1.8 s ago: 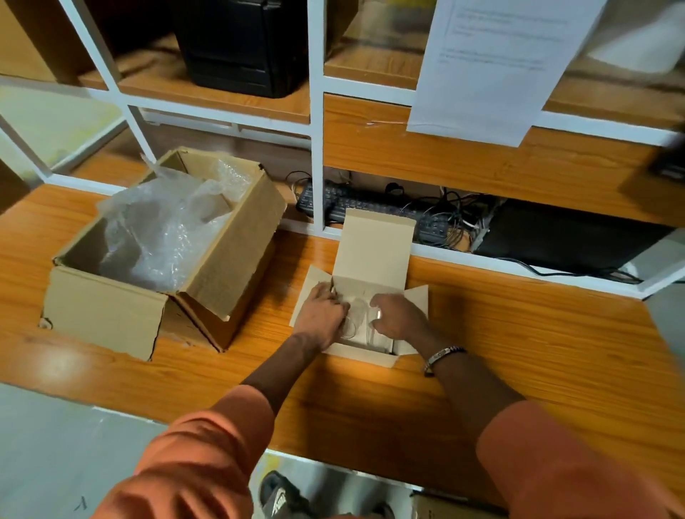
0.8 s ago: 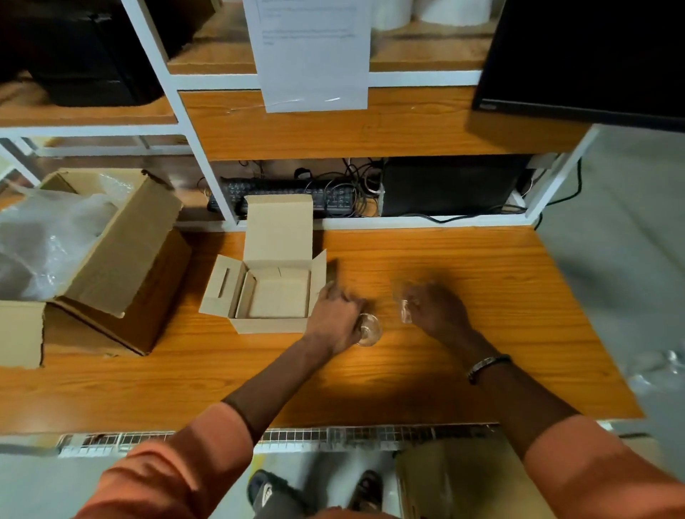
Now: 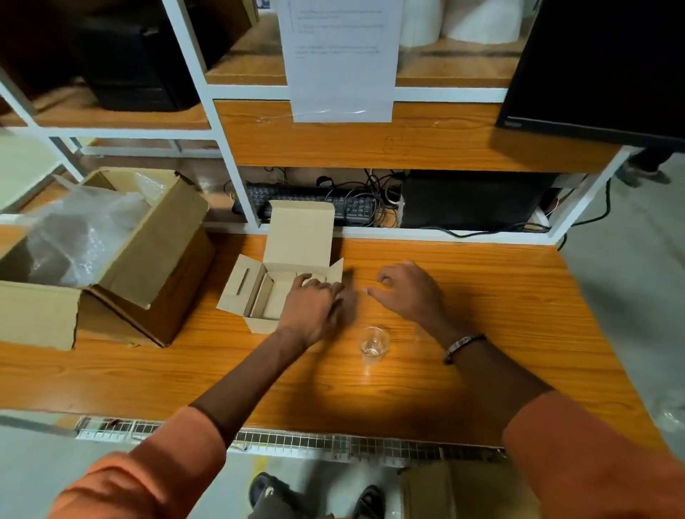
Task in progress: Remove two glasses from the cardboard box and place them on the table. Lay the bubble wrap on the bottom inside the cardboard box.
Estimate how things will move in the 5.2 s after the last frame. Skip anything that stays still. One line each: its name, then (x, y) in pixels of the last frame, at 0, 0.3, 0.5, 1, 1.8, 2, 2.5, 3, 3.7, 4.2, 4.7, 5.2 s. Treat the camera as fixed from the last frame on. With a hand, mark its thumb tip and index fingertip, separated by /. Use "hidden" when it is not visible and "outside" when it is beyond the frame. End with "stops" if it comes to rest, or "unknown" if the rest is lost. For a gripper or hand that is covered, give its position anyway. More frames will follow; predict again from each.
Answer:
bubble wrap piece with pointed corner: (80, 235) (80, 235) (80, 235) (74, 240) (129, 138) (192, 140) (290, 239) (290, 272) (321, 271) (305, 270) (282, 291) (281, 306)
left hand: (340, 300)/(337, 286) (229, 254)/(228, 236) (128, 228)/(126, 210) (28, 223)/(8, 197) (82, 106)/(86, 110) (148, 100)/(150, 110) (253, 212)/(242, 186) (262, 262)/(259, 237) (294, 249)/(294, 257) (257, 245)/(261, 244) (240, 239)/(241, 242) (270, 284)/(270, 254)
right hand: (365, 289)/(375, 280) (260, 244)/(274, 230) (176, 227)/(188, 209) (87, 215)/(91, 194) (150, 84)/(157, 99) (218, 91)/(210, 104) (321, 208)/(327, 211) (324, 257)/(329, 244) (349, 235)/(339, 235) (347, 240)/(350, 229) (326, 254)/(331, 246) (297, 289)/(299, 266)

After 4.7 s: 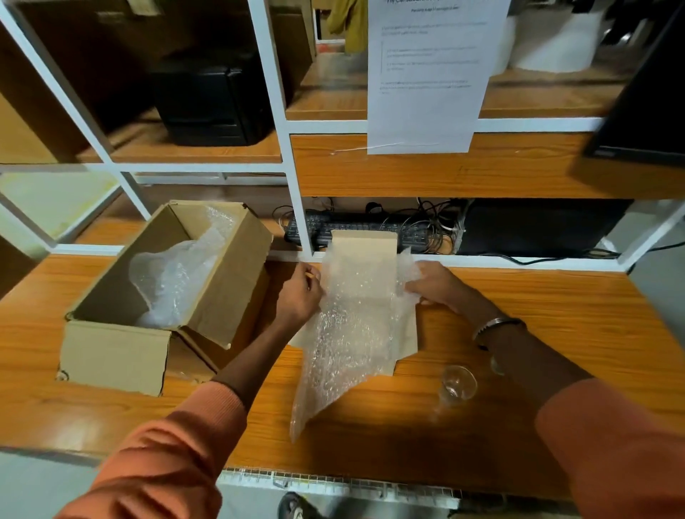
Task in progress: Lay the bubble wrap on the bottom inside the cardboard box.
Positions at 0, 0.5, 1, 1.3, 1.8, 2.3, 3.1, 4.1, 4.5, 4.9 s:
bubble wrap piece with pointed corner: (355, 326) (352, 342) (353, 336) (355, 337) (356, 334) (359, 325) (356, 319) (358, 327) stops
left hand: (316, 273)/(316, 276) (345, 319)/(340, 287) (350, 337)/(349, 308) (350, 336)/(350, 309) (346, 334)/(348, 312) (333, 340)/(339, 316) (343, 318)/(336, 306) (341, 339)/(346, 300) (344, 341)/(351, 305) (341, 327)/(349, 299)
right hand: (405, 288)/(405, 278) (372, 324)/(371, 300) (368, 343)/(366, 317) (369, 342)/(364, 312) (366, 336)/(367, 315) (377, 346)/(381, 326) (360, 322)/(370, 331) (373, 344)/(363, 316) (375, 345)/(370, 317) (369, 331)/(366, 317)

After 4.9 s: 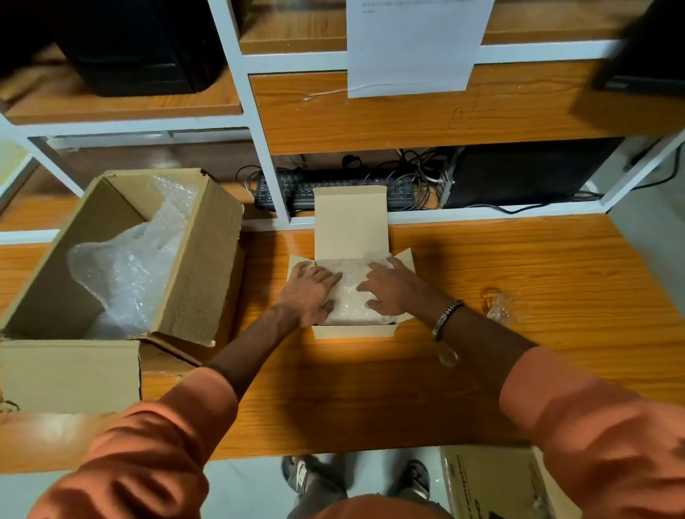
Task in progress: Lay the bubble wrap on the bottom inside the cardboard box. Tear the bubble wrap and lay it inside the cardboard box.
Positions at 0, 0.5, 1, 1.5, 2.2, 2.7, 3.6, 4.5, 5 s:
long bubble wrap sheet: (128, 265) (128, 265) (148, 265) (223, 160) (351, 256) (363, 270) (359, 273) (369, 283) (359, 289)
left hand: (334, 301)/(339, 270) (196, 236)/(180, 204) (122, 260)/(127, 258) (208, 200)/(194, 186) (379, 217)/(370, 235) (387, 245)/(381, 247) (350, 264)/(334, 274) (277, 268)/(282, 249) (327, 279)/(316, 258)
right hand: (364, 302)/(358, 286) (213, 221)/(233, 235) (146, 258)/(124, 235) (248, 145)/(238, 151) (465, 216)/(461, 221) (417, 242)/(413, 187) (405, 229)/(420, 235) (439, 257)/(448, 258) (393, 294)/(394, 277)

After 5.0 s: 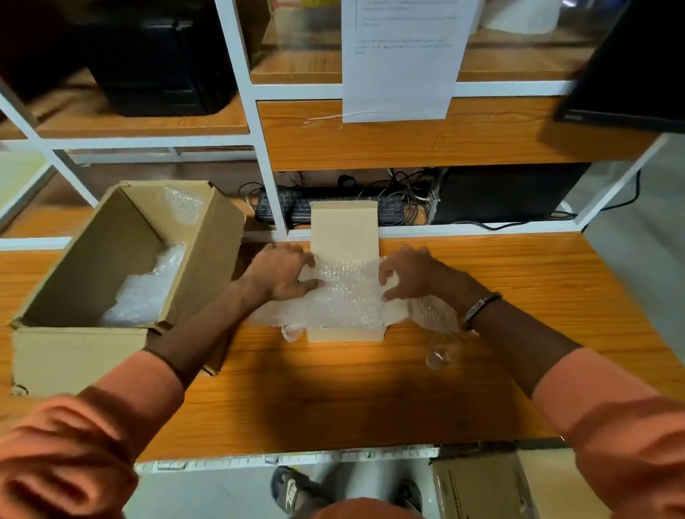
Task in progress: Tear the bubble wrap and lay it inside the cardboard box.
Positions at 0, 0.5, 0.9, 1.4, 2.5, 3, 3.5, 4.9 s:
long bubble wrap sheet: (351, 296) (349, 294) (351, 296) (342, 297) (335, 290) (350, 293) (345, 294) (339, 296)
left hand: (321, 281)/(311, 264) (328, 310)/(329, 285) (338, 314)/(337, 291) (326, 295)/(325, 289) (313, 288)/(309, 250) (326, 302)/(329, 285) (320, 320)/(320, 302) (447, 362)/(446, 329)
right hand: (381, 297)/(383, 282) (372, 315)/(356, 293) (367, 320)/(353, 294) (354, 305)/(354, 296) (344, 320)/(319, 290) (374, 295)/(373, 283) (369, 317)/(371, 304) (482, 335)/(468, 303)

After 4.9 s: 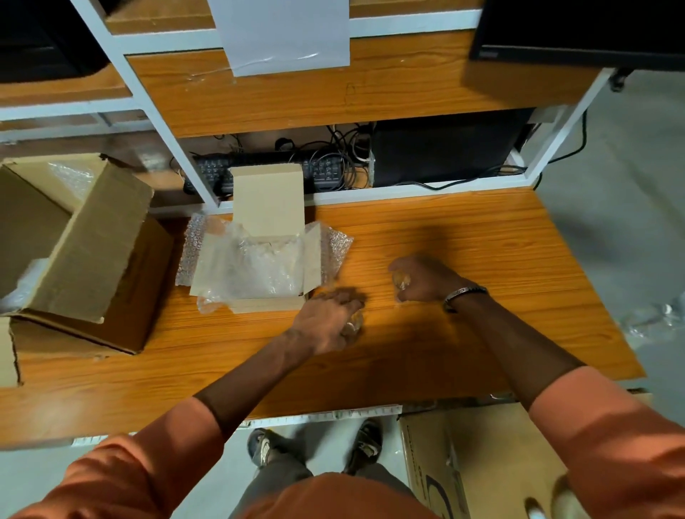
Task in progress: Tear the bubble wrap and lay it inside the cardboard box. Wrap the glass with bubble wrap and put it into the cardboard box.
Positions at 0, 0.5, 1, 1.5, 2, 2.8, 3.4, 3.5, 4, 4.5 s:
small clear glass: (351, 319) (297, 327) stops
small clear glass: (404, 282) (354, 285) (359, 288) stops
bubble wrap strip: (26, 284) (26, 284) (26, 284) (26, 284) (69, 245) (2, 108) (252, 158) (259, 175) (253, 271) (244, 288)
left hand: (360, 331)/(364, 297) (310, 337)/(299, 296) (223, 277)/(207, 260) outside outside outside (206, 165)/(192, 178) (213, 193)/(196, 191) (179, 282)/(174, 292) (176, 311)/(180, 313)
right hand: (399, 302)/(391, 269) (343, 309)/(343, 279) (229, 255)/(236, 242) (41, 210)/(45, 206) (68, 170)/(49, 159) (75, 48)/(57, 36) (342, 135)/(329, 128) (349, 158)/(338, 153) (363, 211)/(353, 209) (309, 248)/(320, 211)

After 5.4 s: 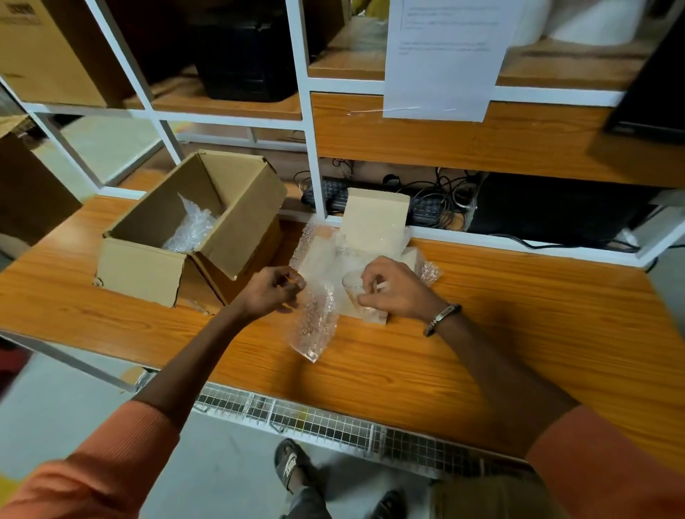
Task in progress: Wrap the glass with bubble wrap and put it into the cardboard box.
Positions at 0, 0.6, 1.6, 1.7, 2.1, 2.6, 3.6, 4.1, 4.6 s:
small clear glass: (360, 292) (328, 269) (325, 263) (324, 255) (325, 235) (329, 219) (326, 175) (357, 162) (375, 174)
bubble wrap strip: (326, 300) (321, 279) (321, 267) (321, 261) (321, 240) (323, 225) (313, 180) (350, 166) (374, 176)
left hand: (302, 284)/(300, 286) (307, 242)/(318, 249) (329, 267)/(327, 244) (327, 264)/(326, 240) (326, 252)/(331, 219) (306, 177)/(331, 195) (300, 132)/(330, 152) (348, 174)/(352, 150) (365, 156)/(375, 167)
right hand: (359, 302)/(370, 294) (324, 271)/(330, 242) (335, 241)/(327, 235) (337, 220)/(333, 225) (341, 252)/(329, 214) (344, 236)/(345, 200) (338, 175)/(339, 161) (371, 154)/(366, 141) (381, 192)/(375, 154)

